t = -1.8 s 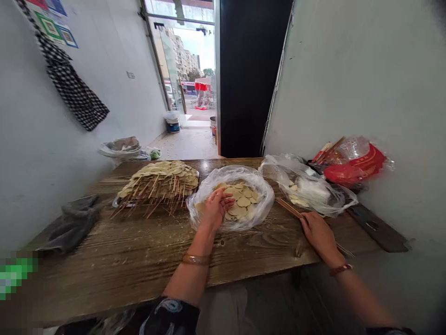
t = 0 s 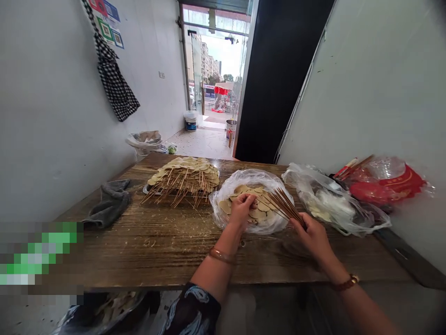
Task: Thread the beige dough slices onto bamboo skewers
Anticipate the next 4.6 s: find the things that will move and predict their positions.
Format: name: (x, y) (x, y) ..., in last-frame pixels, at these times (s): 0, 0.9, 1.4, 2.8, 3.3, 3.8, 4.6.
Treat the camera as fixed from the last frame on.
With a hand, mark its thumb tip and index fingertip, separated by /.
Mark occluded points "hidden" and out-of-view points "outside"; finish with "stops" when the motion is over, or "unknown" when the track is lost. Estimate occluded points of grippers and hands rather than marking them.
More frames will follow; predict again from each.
bundle of bamboo skewers: (294, 214) (328, 229) stops
single bamboo skewer: (268, 203) (274, 202) (257, 196) (272, 191) (272, 188) (265, 193) (255, 202)
left hand: (256, 194)/(254, 199) (247, 190)/(246, 194) (247, 193)/(247, 196) (253, 204)/(250, 200) (254, 200)/(253, 201) (254, 188)/(248, 190) (248, 190)/(244, 185)
right hand: (292, 219)/(293, 221) (293, 208)/(288, 202) (261, 199)/(257, 202) (271, 192)/(266, 195) (273, 191)/(268, 193) (268, 199)/(263, 201) (262, 209)/(254, 206)

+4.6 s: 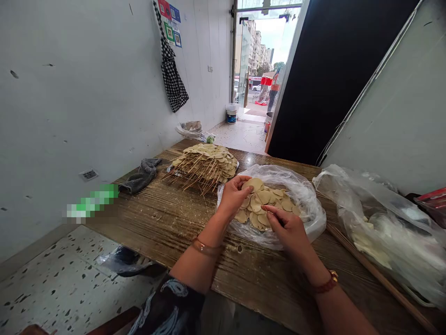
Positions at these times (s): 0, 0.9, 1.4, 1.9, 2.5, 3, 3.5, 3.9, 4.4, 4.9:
left hand: (255, 188)/(252, 181) (252, 189)/(254, 183) (253, 190)/(257, 186) (258, 195)/(263, 191) (261, 192)/(258, 186) (258, 189)/(253, 186) (258, 187)/(254, 189) (256, 188)/(251, 188) (255, 187)/(249, 187) (258, 188)/(253, 190)

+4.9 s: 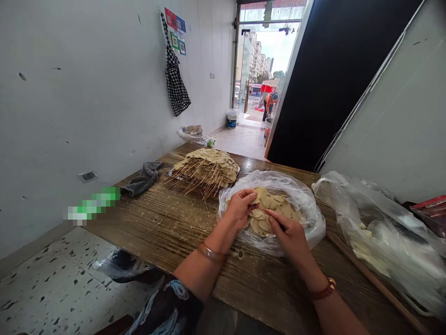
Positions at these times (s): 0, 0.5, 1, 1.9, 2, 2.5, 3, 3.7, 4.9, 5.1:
single bamboo skewer: (263, 209) (264, 210) (266, 211) (270, 211) (269, 210) (264, 210) (268, 209) (290, 197) (284, 195) (284, 195)
beige dough slice: (259, 195) (261, 196) (262, 196) (261, 195) (260, 195) (260, 195) (263, 195) (291, 193) (284, 195) (284, 195)
left hand: (260, 194)/(255, 195) (262, 195)/(258, 195) (263, 195)/(256, 197) (271, 200)/(269, 199) (272, 202)/(270, 203) (265, 194)/(261, 193) (272, 200)/(268, 201) (260, 200)/(262, 199) unknown
right hand: (271, 219)/(263, 211) (271, 217)/(264, 214) (270, 216)/(266, 219) (275, 212)/(271, 217) (273, 214)/(268, 217) (269, 216)/(264, 220) (272, 214)/(268, 220) (294, 205)/(288, 205) (288, 206)/(282, 209) (288, 206)/(283, 209)

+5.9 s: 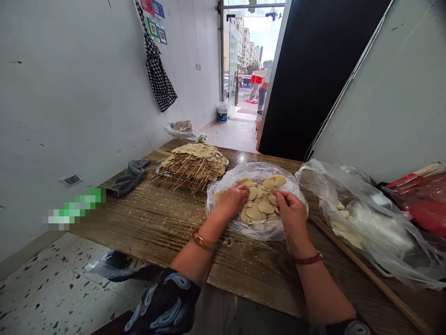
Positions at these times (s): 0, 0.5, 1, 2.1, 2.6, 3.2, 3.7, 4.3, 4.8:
single bamboo skewer: (275, 185) (274, 185) (274, 184) (248, 205) stops
beige dough slice: (275, 182) (274, 182) (274, 181) (244, 202) stops
beige dough slice: hidden hidden (256, 194) (232, 177) (233, 177) (233, 176) (235, 178) (236, 179) (236, 181)
right hand: (276, 193)/(273, 194) (277, 192)/(271, 195) (276, 192)/(271, 193) (254, 211)/(250, 212) stops

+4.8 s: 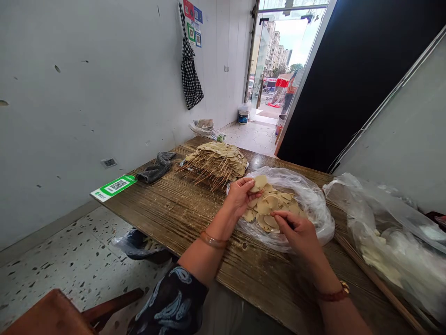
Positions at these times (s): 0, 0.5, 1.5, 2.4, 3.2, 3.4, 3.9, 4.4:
single bamboo skewer: (268, 209) (269, 209) (272, 208) (272, 195) (300, 192) (295, 192) (293, 194) (277, 206)
beige dough slice: (265, 206) (266, 205) (269, 204) (274, 203) (300, 193) (295, 193) (293, 194) (277, 206)
beige dough slice: (259, 183) (263, 184) (273, 192) (273, 193) (300, 187) (295, 187) (293, 188) (275, 198)
beige dough slice: hidden hidden hidden hidden hidden hidden (272, 193) (256, 179)
left hand: (257, 180)/(254, 182) (261, 183)/(256, 182) (271, 189)/(273, 190) (278, 193)/(278, 192) (264, 196)/(269, 195) (269, 202)/(268, 197) (269, 199)/(269, 199) (255, 178)/(252, 175)
right hand: (276, 217)/(271, 216) (276, 216)/(271, 216) (278, 212)/(272, 215) (278, 212)/(273, 216) (303, 202)/(296, 204) (298, 203)/(291, 205) (296, 204)/(289, 206) (283, 213)/(279, 217)

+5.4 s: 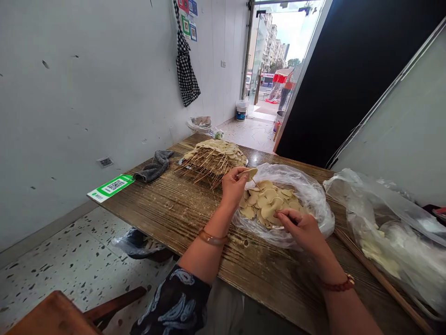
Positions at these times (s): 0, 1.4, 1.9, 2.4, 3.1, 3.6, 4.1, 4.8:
single bamboo skewer: (272, 210) (272, 209) (272, 204) (268, 205) (267, 205) (270, 195) (276, 193) (271, 189)
beige dough slice: (270, 209) (270, 208) (271, 203) (267, 204) (265, 203) (270, 201) (276, 195) (272, 190)
beige dough slice: (269, 203) (268, 201) (269, 197) (266, 198) (264, 197) (268, 194) (275, 187) (270, 183)
beige dough slice: (250, 174) (255, 177) (263, 181) (263, 182) (260, 184) (267, 186) (273, 180) (266, 174)
left hand: (249, 175)/(249, 171) (254, 176)/(249, 175) (262, 181)/(257, 182) (264, 179)/(265, 179) (266, 181)/(266, 181) (267, 180)/(270, 183) (280, 194)/(279, 190) (279, 191)/(275, 187)
right hand: (279, 215)/(276, 221) (277, 215)/(275, 221) (277, 212)/(273, 218) (275, 212)/(271, 217) (272, 212)/(269, 217) (277, 209)/(272, 214) (282, 206)/(275, 209) (277, 207)/(272, 211)

